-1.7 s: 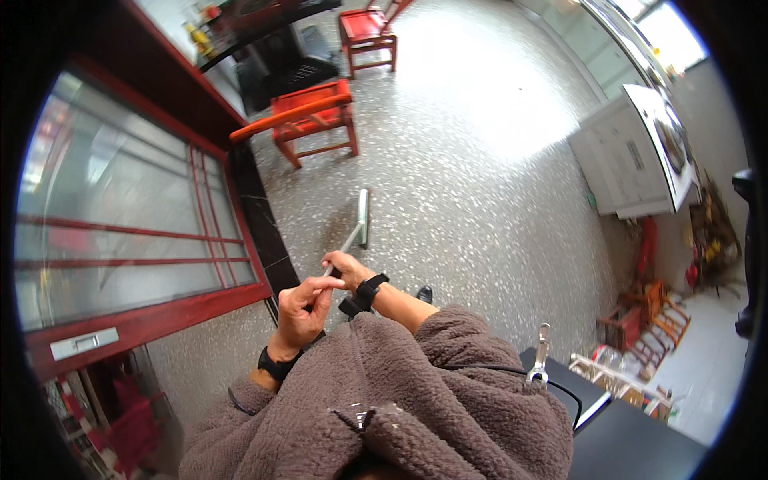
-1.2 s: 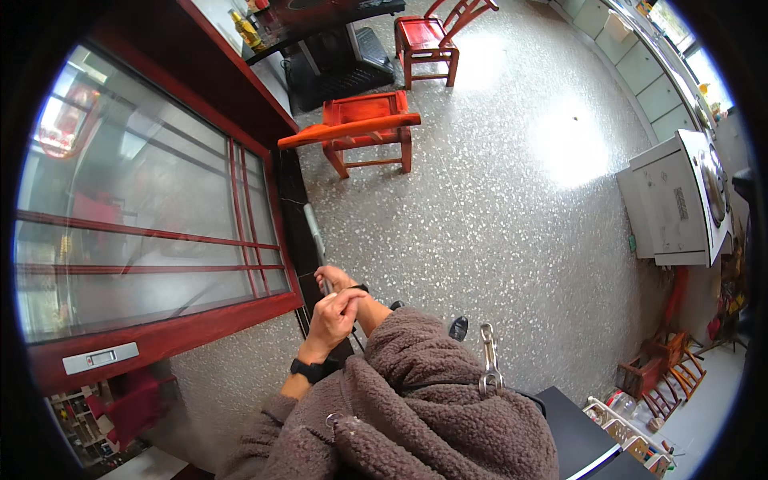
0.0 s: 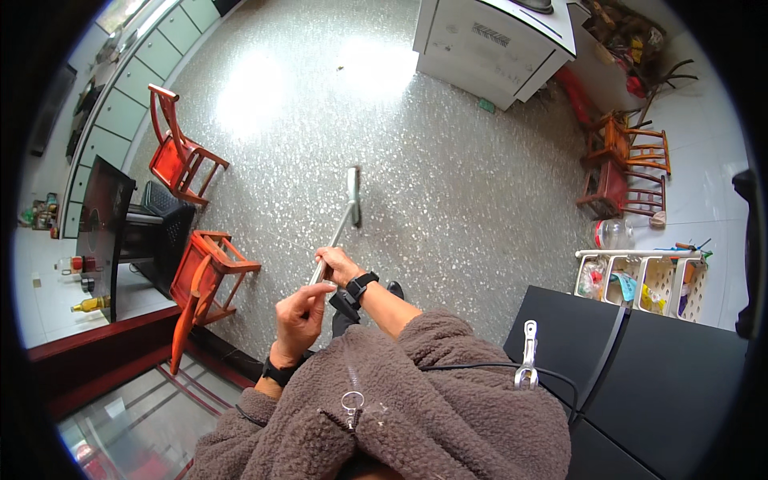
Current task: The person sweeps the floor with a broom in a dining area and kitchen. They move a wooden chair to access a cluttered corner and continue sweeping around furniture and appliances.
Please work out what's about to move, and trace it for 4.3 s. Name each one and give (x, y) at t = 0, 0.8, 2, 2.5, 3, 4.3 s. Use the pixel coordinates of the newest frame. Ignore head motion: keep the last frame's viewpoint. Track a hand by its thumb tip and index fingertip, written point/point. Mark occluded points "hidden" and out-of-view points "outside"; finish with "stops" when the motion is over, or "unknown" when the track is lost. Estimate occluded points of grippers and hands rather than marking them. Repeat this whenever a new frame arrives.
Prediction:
broom with metal handle and pale green head: (341, 226) (458, 268) (546, 276) (532, 333) (562, 271) (635, 184)
left hand: (323, 292)/(329, 286) (405, 265)/(412, 268) (545, 299)/(547, 302) (570, 284)/(567, 287) (591, 224)/(590, 228) (654, 164)/(654, 166)
right hand: (316, 252)/(316, 256) (421, 262)/(419, 264) (512, 255)/(510, 262) (507, 291)/(508, 295) (532, 235)/(533, 240) (603, 171)/(603, 173)

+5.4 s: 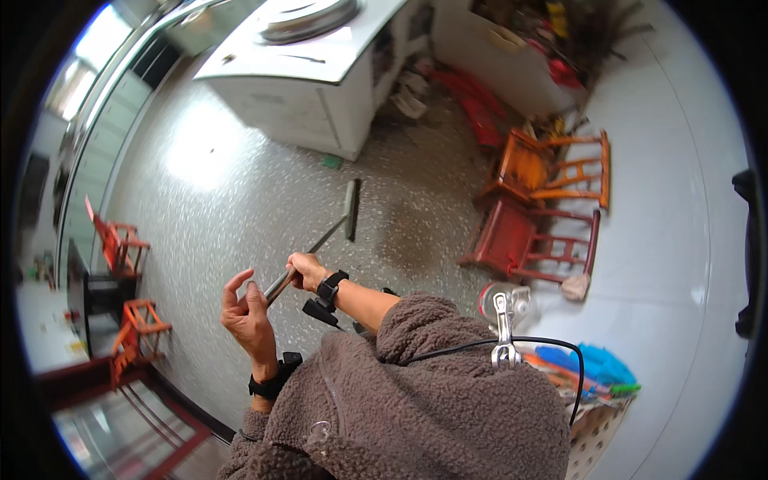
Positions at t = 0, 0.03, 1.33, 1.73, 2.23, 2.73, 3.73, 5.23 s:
broom with metal handle and pale green head: (328, 234) (316, 242) (370, 235) (272, 310) (249, 375) (271, 226) (208, 165) (358, 167)
left hand: (254, 278)/(255, 268) (247, 290)/(247, 280) (323, 307)/(324, 299) (243, 370)/(240, 361) (237, 392)/(233, 388) (261, 230)/(258, 222) (180, 175)/(181, 170) (275, 147)/(281, 146)
right hand: (292, 259)/(292, 262) (284, 269)/(285, 272) (359, 272)/(359, 277) (281, 335)/(284, 336) (280, 397)/(278, 398) (289, 246)/(290, 252) (217, 193)/(219, 195) (331, 183)/(328, 186)

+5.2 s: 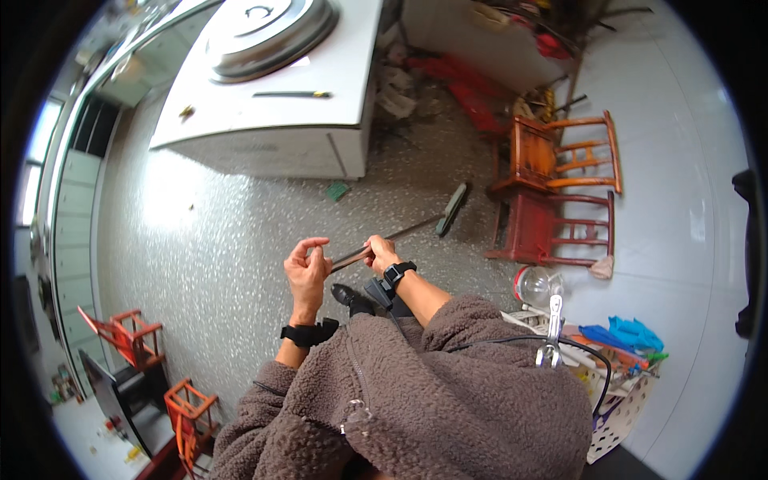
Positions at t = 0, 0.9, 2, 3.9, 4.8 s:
broom with metal handle and pale green head: (409, 229) (463, 165) (442, 13) (316, 479) outside
left hand: (319, 246)/(326, 242) (458, 178)/(463, 178) (381, 24)/(388, 20) outside outside
right hand: (368, 241)/(367, 246) (427, 175)/(430, 181) (413, 32)/(411, 38) (319, 442)/(317, 439) (298, 471)/(299, 471)

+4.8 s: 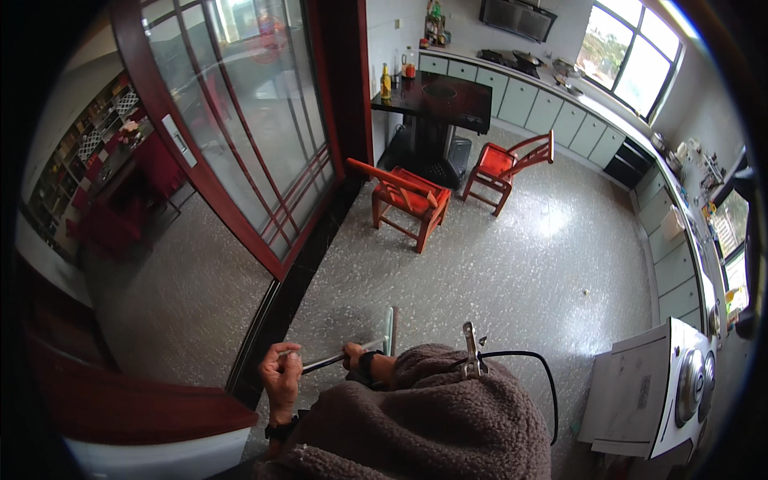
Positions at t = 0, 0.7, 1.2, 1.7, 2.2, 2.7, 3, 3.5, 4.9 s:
broom with metal handle and pale green head: (366, 346) (459, 363) (527, 315) (557, 244) (595, 207) (613, 226) (631, 266) (636, 293) (640, 240)
left hand: (293, 354)/(298, 350) (408, 302)/(417, 302) (545, 255)/(550, 261) (559, 218)/(562, 221) (596, 193)/(599, 196) (621, 222)/(623, 222) (638, 260)/(641, 260) (638, 249)/(638, 252) (656, 241)/(657, 241)
right hand: (341, 348)/(343, 353) (438, 346)/(437, 349) (518, 327)/(509, 328) (544, 381)/(545, 377) (567, 277)/(571, 273) (588, 227)/(587, 235) (607, 269)/(607, 277) (612, 283)/(611, 290) (626, 254)/(626, 259)

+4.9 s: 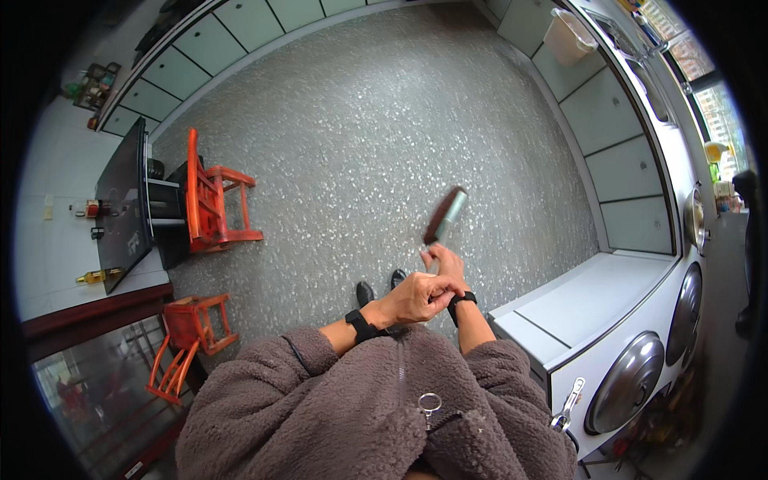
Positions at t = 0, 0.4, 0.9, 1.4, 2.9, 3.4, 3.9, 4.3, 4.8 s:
broom with metal handle and pale green head: (437, 238) (445, 210) (263, 151) (312, 83) (282, 38) (331, 10) (457, 20) (453, 19) outside
left hand: (452, 294)/(460, 291) (393, 202)/(403, 199) (221, 183)/(228, 176) (311, 78)/(317, 73) (244, 41)/(248, 37) outside outside outside outside
right hand: (424, 257)/(431, 260) (414, 222)/(416, 220) (259, 204)/(269, 200) (301, 124)/(308, 124) (259, 84)/(267, 84) (316, 42)/(320, 44) (434, 46)/(436, 51) (420, 35)/(423, 38) (318, 9)/(320, 10)

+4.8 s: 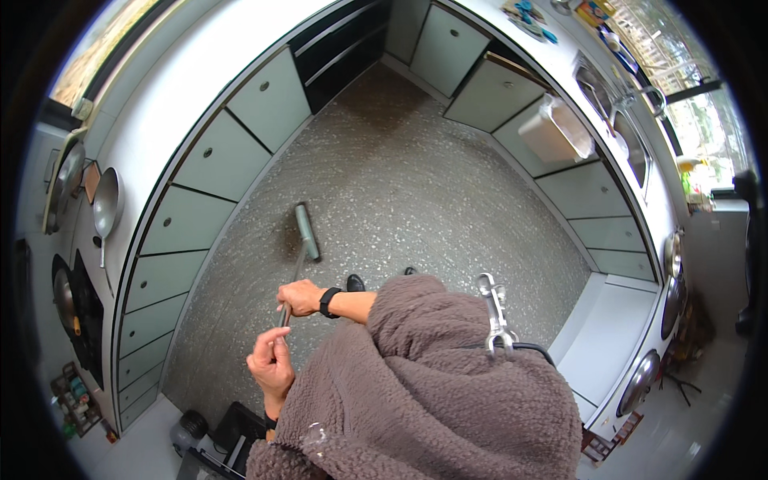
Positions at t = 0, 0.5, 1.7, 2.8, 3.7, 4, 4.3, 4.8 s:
broom with metal handle and pale green head: (299, 264) (349, 185) (493, 135) (531, 130) (554, 183) (473, 88) (412, 47) (450, 69)
left hand: (276, 336)/(282, 329) (375, 220)/(382, 214) (474, 123)/(488, 127) (556, 161)/(563, 163) (548, 156)/(556, 163) (480, 91)/(494, 95) (418, 56)/(425, 54) (464, 77)/(470, 77)
right hand: (286, 310)/(287, 306) (329, 224)/(331, 221) (439, 152)/(445, 160) (502, 144)/(502, 150) (506, 173)/(508, 182) (427, 105)/(432, 116) (374, 70)/(381, 76) (423, 86)/(424, 93)

